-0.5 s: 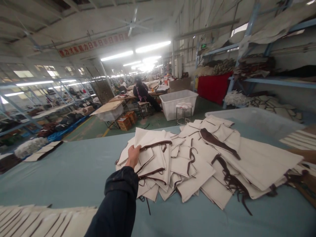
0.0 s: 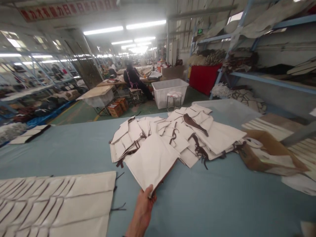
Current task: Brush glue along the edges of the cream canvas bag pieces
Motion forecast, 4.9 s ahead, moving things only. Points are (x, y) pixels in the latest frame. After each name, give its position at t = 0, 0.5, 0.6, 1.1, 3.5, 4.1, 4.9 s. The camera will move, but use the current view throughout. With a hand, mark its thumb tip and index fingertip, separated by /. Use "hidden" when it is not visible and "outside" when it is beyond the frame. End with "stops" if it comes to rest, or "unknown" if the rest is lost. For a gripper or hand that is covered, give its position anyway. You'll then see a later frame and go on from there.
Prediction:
cream canvas bag piece: (151, 162) outside outside outside hidden outside outside
left hand: (152, 185)/(150, 184) outside outside (205, 218)/(207, 207) unknown

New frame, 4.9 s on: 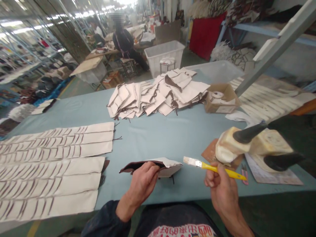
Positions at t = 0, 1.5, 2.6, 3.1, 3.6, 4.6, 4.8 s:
yellow-handled glue brush: (214, 169) (202, 173) (242, 157) (247, 160) (247, 161) (245, 174) (250, 175)
cream canvas bag piece: (156, 169) (171, 181) hidden (175, 175) (179, 174) (174, 175) (175, 176)
left hand: (157, 172)/(162, 172) (158, 171)/(157, 177) unknown
right hand: (217, 163)/(212, 165) (206, 172)/(207, 174) (244, 153)/(236, 158) (253, 157)/(242, 161) (249, 160)/(243, 160) (244, 179)/(236, 173) (250, 172)/(239, 172)

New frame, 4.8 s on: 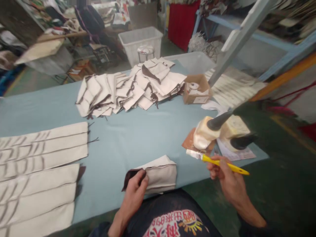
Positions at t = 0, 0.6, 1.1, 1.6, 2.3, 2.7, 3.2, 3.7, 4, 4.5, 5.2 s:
yellow-handled glue brush: (216, 163) (177, 175) (168, 188) (169, 178) (177, 183) (168, 188) (170, 178) (181, 171) (173, 180) (167, 188) (158, 170)
cream canvas bag piece: (153, 175) (145, 179) (139, 173) (139, 171) (139, 173) (137, 173) (138, 173) (142, 177) (156, 200) (154, 212) (151, 205)
left hand: (146, 176)/(148, 176) (138, 200)/(150, 193) (135, 196)/(145, 200) (136, 195)/(149, 190) (137, 195)/(149, 189) (137, 196)/(150, 189) (138, 196)/(151, 189) (138, 183)/(145, 176) (142, 195)/(145, 188) (142, 203)/(140, 197) (143, 199)/(145, 191)
right hand: (216, 160)/(209, 160) (180, 163)/(178, 176) (169, 173)/(169, 186) (170, 167)/(169, 179) (175, 167)/(174, 180) (166, 171)/(168, 185) (166, 169)/(169, 182) (183, 160)/(180, 171) (173, 172)/(167, 180) (166, 185)/(161, 191) (157, 172)/(153, 169)

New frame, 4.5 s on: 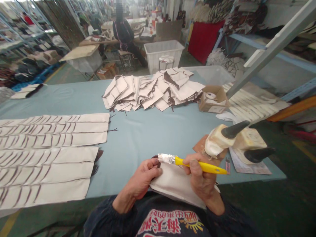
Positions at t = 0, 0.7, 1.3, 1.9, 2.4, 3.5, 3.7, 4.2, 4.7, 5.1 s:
yellow-handled glue brush: (191, 164) (181, 153) (186, 142) (181, 164) (186, 161) (187, 172) (190, 178) (190, 158) (190, 149) (182, 145)
cream canvas bag piece: (177, 182) (173, 178) (172, 165) (162, 164) (163, 163) (167, 177) (167, 180) (176, 184) (178, 177) (174, 176)
left hand: (167, 173)/(164, 171) (168, 170)/(167, 167) (163, 171)/(164, 175) (160, 170)/(161, 179) (162, 168)/(165, 174) (164, 169)/(167, 164) (163, 171)/(168, 165) (169, 173)/(170, 168) (159, 166)/(164, 167) (164, 182)/(161, 185)
right hand: (192, 160)/(184, 166) (179, 155)/(175, 153) (186, 140)/(183, 141) (182, 153)/(178, 165) (187, 151)/(182, 162) (186, 170)/(180, 175) (187, 177)/(180, 179) (189, 159)/(183, 156) (189, 147)/(184, 147) (180, 143)/(177, 144)

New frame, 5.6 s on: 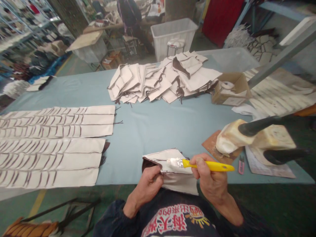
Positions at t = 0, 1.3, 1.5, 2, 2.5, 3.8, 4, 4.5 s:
yellow-handled glue brush: (199, 165) (200, 177) (209, 166) (205, 169) (220, 172) (187, 154) (183, 149) (189, 142)
cream canvas bag piece: (171, 171) (172, 158) (174, 162) (175, 165) (182, 185) (178, 185) (174, 176) (178, 169)
left hand: (164, 176)/(163, 182) (167, 170)/(163, 180) (167, 169)/(168, 177) (167, 169)/(171, 175) (170, 168)/(166, 166) (172, 170)/(173, 168) (170, 160)/(172, 165) (168, 180)/(166, 184)
right hand: (198, 158)/(191, 165) (197, 168)/(189, 178) (213, 157)/(202, 166) (203, 163)/(195, 170) (221, 164)/(207, 172) (185, 154)/(179, 152) (182, 150)/(177, 149) (187, 141)/(183, 140)

